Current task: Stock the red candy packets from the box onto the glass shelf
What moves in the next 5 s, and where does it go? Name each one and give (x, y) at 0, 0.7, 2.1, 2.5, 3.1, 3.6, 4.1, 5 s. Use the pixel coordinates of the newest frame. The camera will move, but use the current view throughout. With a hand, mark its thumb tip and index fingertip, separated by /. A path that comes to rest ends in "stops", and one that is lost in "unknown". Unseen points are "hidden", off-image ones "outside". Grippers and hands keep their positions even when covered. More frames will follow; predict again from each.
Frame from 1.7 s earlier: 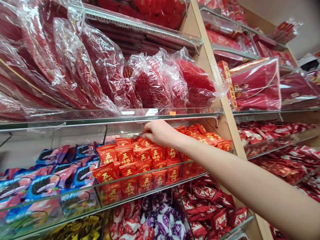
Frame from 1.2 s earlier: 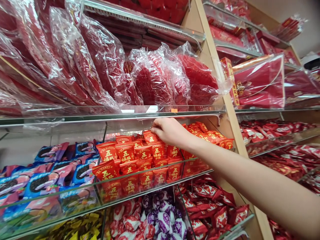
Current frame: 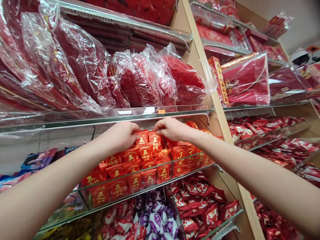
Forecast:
red candy packet with gold characters: (155, 141) (161, 147) (163, 148) (162, 149) (164, 146) (164, 147) (164, 145) (163, 150)
left hand: (141, 136)/(142, 138) (149, 141)/(145, 146) (150, 146)/(146, 148) (149, 146)/(147, 146) (145, 148)/(156, 152) (152, 161)/(161, 166) (159, 161)/(153, 168) (154, 142)/(157, 133)
right hand: (159, 133)/(154, 134) (163, 140)/(161, 141) (164, 143)/(166, 142) (165, 144)/(166, 143) (168, 139)/(171, 140) (168, 139)/(168, 141) (169, 137)/(169, 140) (167, 147)/(166, 146)

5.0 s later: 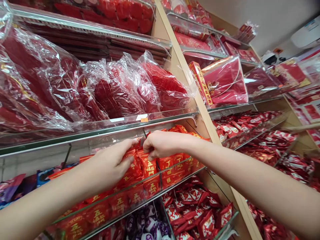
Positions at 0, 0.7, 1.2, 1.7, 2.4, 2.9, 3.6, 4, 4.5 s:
red candy packet with gold characters: (149, 163) hidden hidden hidden (144, 135) (154, 134) (116, 150) (121, 153) (127, 156)
left hand: (136, 157)/(141, 144) (126, 165)/(130, 156) (132, 167)/(130, 165) (134, 161)/(130, 167) (129, 161)/(130, 163) (133, 167)/(130, 167) (97, 169)/(109, 164) (95, 168)/(95, 179) unknown
right hand: (152, 159)/(152, 158) (127, 184)/(132, 169) (130, 159)/(138, 158) (135, 152)/(138, 149) (151, 125)/(150, 127) (159, 125)/(158, 127) (123, 142)/(121, 147) (125, 145)/(120, 148) (129, 149)/(128, 154)

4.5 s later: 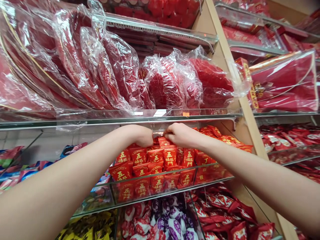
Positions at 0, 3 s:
right hand: (167, 136)/(164, 140) outside

